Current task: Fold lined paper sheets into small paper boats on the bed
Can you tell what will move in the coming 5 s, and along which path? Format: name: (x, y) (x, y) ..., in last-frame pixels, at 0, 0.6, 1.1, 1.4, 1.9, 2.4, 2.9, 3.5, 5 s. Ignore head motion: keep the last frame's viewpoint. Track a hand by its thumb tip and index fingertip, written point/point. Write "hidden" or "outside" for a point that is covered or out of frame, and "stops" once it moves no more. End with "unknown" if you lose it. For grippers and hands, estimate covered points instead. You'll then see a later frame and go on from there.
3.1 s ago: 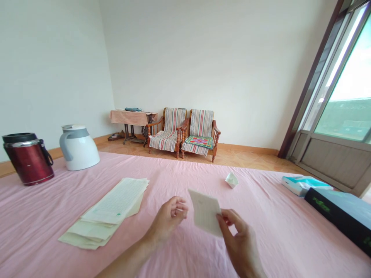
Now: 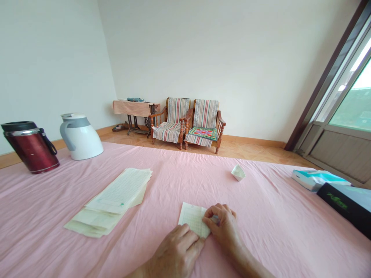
left hand: (202, 251)/(208, 247) (202, 250)/(206, 248) (202, 249)/(207, 245) (202, 249)/(205, 247) (201, 248)/(207, 245) (200, 247)/(206, 245) (199, 246)/(204, 248) (200, 247)/(206, 245) (197, 253)/(201, 251)
right hand: (207, 217)/(206, 221) (207, 217)/(206, 222) (207, 218)/(206, 222) (207, 218)/(206, 222) (207, 218)/(206, 223) (208, 219)/(207, 221) (214, 241)/(203, 229) (210, 246)/(203, 231) (211, 239)/(211, 216)

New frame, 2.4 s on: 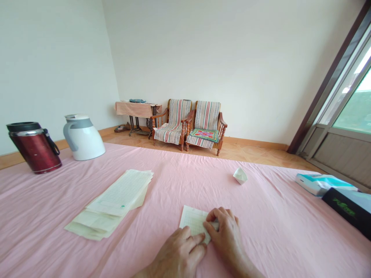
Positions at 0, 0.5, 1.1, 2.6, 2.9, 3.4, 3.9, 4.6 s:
folded lined paper sheet: (196, 222) (200, 222) (201, 222) (200, 223) (201, 222) (204, 224) (203, 220) (206, 228)
left hand: (201, 253)/(208, 251) (201, 252)/(206, 254) (201, 253)/(207, 251) (199, 260)/(203, 257) (200, 257)/(204, 257) (185, 240)/(200, 242) (191, 230)/(188, 240) (196, 251)/(199, 257)
right hand: (210, 223)/(208, 225) (216, 247)/(204, 234) (212, 253)/(204, 237) (213, 245)/(213, 221) (212, 258)/(203, 246) (220, 252)/(211, 234) (217, 250)/(207, 235) (211, 255)/(209, 256)

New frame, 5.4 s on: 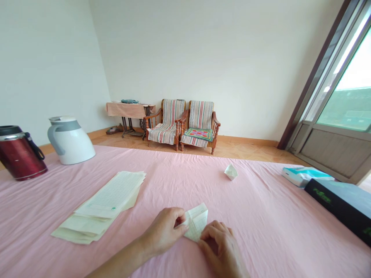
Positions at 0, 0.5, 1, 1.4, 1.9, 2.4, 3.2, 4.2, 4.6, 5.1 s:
left hand: (184, 227)/(182, 231) (185, 229)/(183, 231) (187, 225)/(184, 230) (187, 227)/(186, 228) (187, 226)/(186, 227) (187, 225)/(189, 223) (191, 235)/(195, 238) (197, 237)/(199, 238) stops
right hand: (204, 241)/(202, 247) (203, 239)/(202, 243) (202, 240)/(202, 247) (203, 239)/(201, 245) (202, 239)/(201, 245) (202, 239)/(201, 245) (202, 238)/(201, 245) (216, 252)/(201, 248) (215, 252)/(197, 242) (209, 250)/(196, 239)

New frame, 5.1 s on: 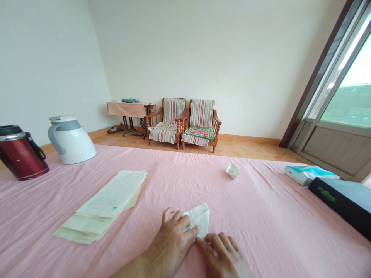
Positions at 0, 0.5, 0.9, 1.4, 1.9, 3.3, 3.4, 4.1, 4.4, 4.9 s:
folded lined paper sheet: (201, 220) (200, 220) (200, 220) (200, 222) (201, 223) (197, 219) (196, 219) (192, 220) stops
left hand: (199, 236)/(201, 237) (200, 236)/(199, 238) (196, 236)/(198, 239) (198, 233)/(200, 240) (196, 231)/(199, 236) (193, 244)/(197, 239) (193, 248)/(197, 242) (197, 254)/(203, 245) (193, 260)/(204, 243) (197, 261)/(204, 242)
right hand: (212, 250)/(198, 239) (212, 251)/(199, 241) (209, 254)/(203, 254) (213, 214)/(208, 204) (217, 218)/(214, 220) (206, 240)/(193, 233) (205, 240)/(192, 231) (205, 235)/(192, 227) (204, 236)/(189, 231) (201, 229)/(183, 236)

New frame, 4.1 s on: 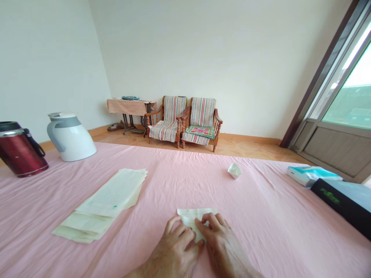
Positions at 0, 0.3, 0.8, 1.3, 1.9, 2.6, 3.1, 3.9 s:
folded lined paper sheet: (194, 220) (193, 220) (192, 219) (197, 221) (198, 221) (201, 225) stops
left hand: (199, 255)/(205, 246) (194, 261)/(206, 244) (199, 262)/(206, 243) (198, 263)/(204, 246) (188, 263)/(195, 230) (197, 229)/(199, 214) (197, 231)/(202, 213) (192, 225)/(199, 218)
right hand: (207, 235)/(194, 227) (207, 237)/(191, 232) (203, 229)/(185, 236) (212, 240)/(196, 232) (201, 264)/(197, 244) (212, 234)/(204, 217) (213, 225)/(203, 208) (211, 224)/(206, 219)

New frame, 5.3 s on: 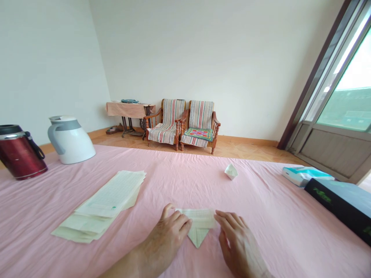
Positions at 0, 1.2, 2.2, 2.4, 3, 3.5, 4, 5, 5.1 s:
left hand: (185, 230)/(194, 230) (179, 217)/(186, 221) (178, 240)/(179, 217) (175, 233)/(177, 221) (181, 221)/(186, 211) (181, 221)/(182, 220) (190, 219)/(187, 229) (182, 224)/(179, 229) (183, 222)/(179, 229)
right hand: (224, 233)/(210, 218) (193, 244)/(189, 220) (209, 235)/(212, 215) (216, 232)/(214, 216) (214, 221)/(208, 206) (215, 222)/(211, 223) (216, 221)/(213, 228) (220, 222)/(221, 232) (220, 220)/(222, 231)

